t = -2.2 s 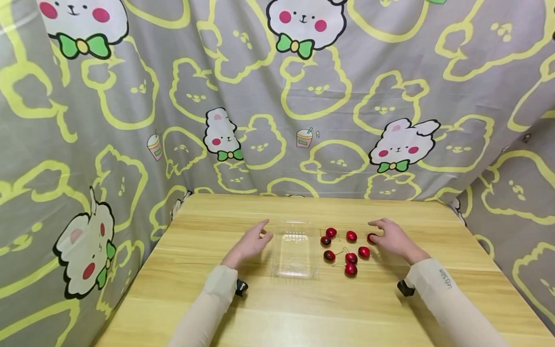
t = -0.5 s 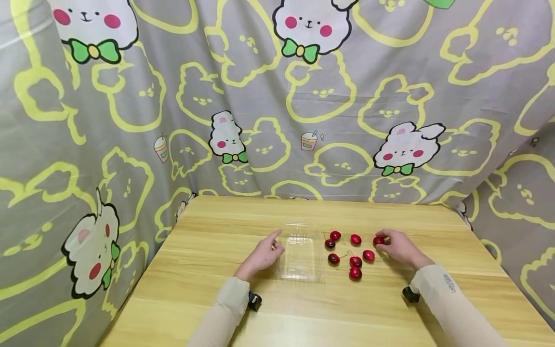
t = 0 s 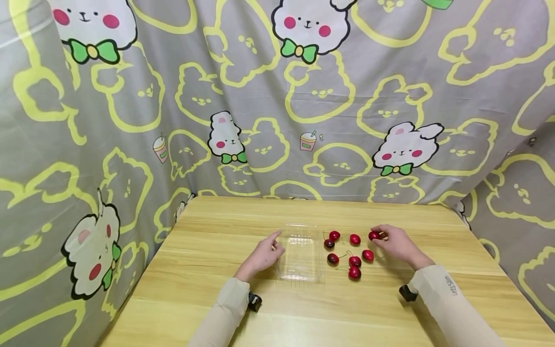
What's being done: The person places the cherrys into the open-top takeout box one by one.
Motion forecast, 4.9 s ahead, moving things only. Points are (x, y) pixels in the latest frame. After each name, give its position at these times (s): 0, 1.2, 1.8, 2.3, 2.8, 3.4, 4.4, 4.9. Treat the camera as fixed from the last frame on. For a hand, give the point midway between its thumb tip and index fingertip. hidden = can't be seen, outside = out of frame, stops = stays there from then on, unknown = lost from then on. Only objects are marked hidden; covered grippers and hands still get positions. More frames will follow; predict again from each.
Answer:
red cherry: (375, 235) (333, 230) (318, 234) (311, 234) (305, 238) (299, 240) (295, 240) (295, 239)
right hand: (375, 236) (333, 232) (317, 235) (309, 237) (304, 240) (298, 242) stops

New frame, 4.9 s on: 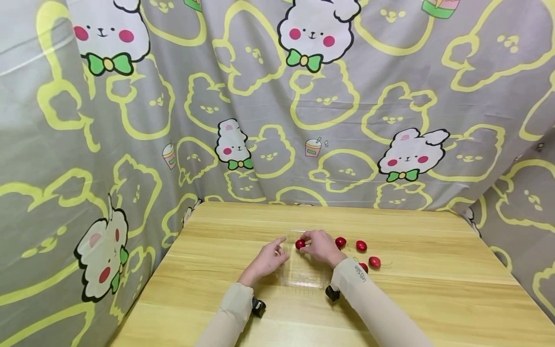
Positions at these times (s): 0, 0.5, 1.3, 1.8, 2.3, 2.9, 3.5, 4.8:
right hand: (300, 247) (299, 248) (302, 247) (301, 247) (300, 247) (299, 246) (298, 246) (327, 234)

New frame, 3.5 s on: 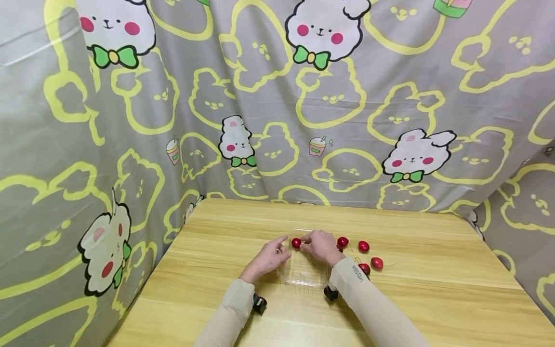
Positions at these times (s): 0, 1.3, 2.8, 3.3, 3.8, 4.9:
red cherry: (377, 263) hidden (378, 261) (379, 258) (373, 251) (350, 246)
right hand: (300, 245) (330, 233) (376, 264) (377, 262) (372, 253) (348, 250)

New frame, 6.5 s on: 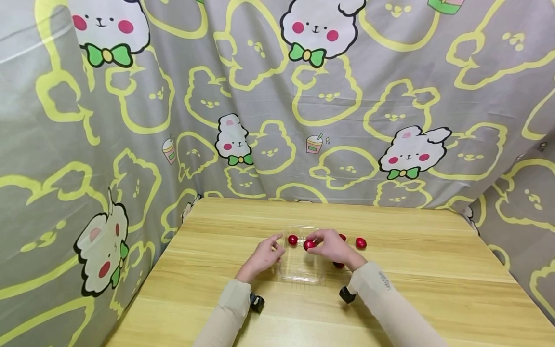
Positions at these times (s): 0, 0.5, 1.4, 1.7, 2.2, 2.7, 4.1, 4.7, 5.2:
red cherry: (309, 246) (303, 247) (297, 248) (296, 249) (296, 251) (294, 252) stops
right hand: (307, 247) (301, 249) (295, 252) (295, 252) (295, 255) (296, 256) (294, 252) (300, 246) (325, 234)

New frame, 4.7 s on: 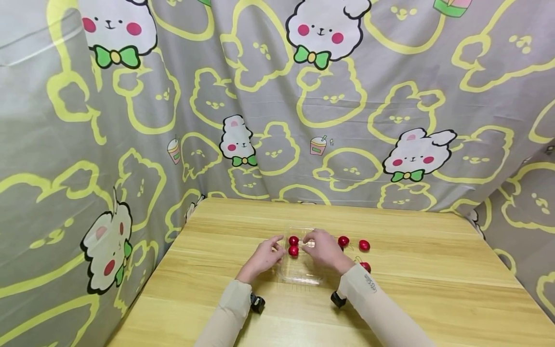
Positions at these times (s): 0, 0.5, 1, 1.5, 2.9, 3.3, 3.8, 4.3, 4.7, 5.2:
red cherry: (365, 279) (365, 279) (365, 279) (365, 279) (362, 277) (358, 269) (337, 255) (312, 248) (305, 249) (300, 255)
right hand: (303, 247) (329, 236) (356, 249) (363, 275) (362, 283) (358, 274) (337, 260) (312, 253) (305, 254) (299, 259)

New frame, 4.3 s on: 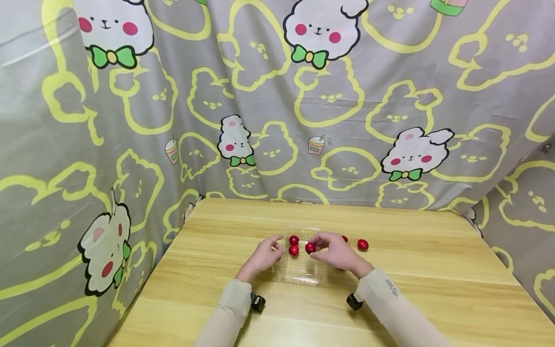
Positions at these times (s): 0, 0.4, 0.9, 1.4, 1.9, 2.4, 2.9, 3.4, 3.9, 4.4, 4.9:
red cherry: (310, 248) (304, 249) (298, 254) (297, 258) (296, 260) (295, 259) stops
right hand: (310, 253) (303, 254) (297, 259) (297, 263) (295, 266) (295, 265) (295, 265) (296, 264) (295, 262) (296, 259) (316, 246)

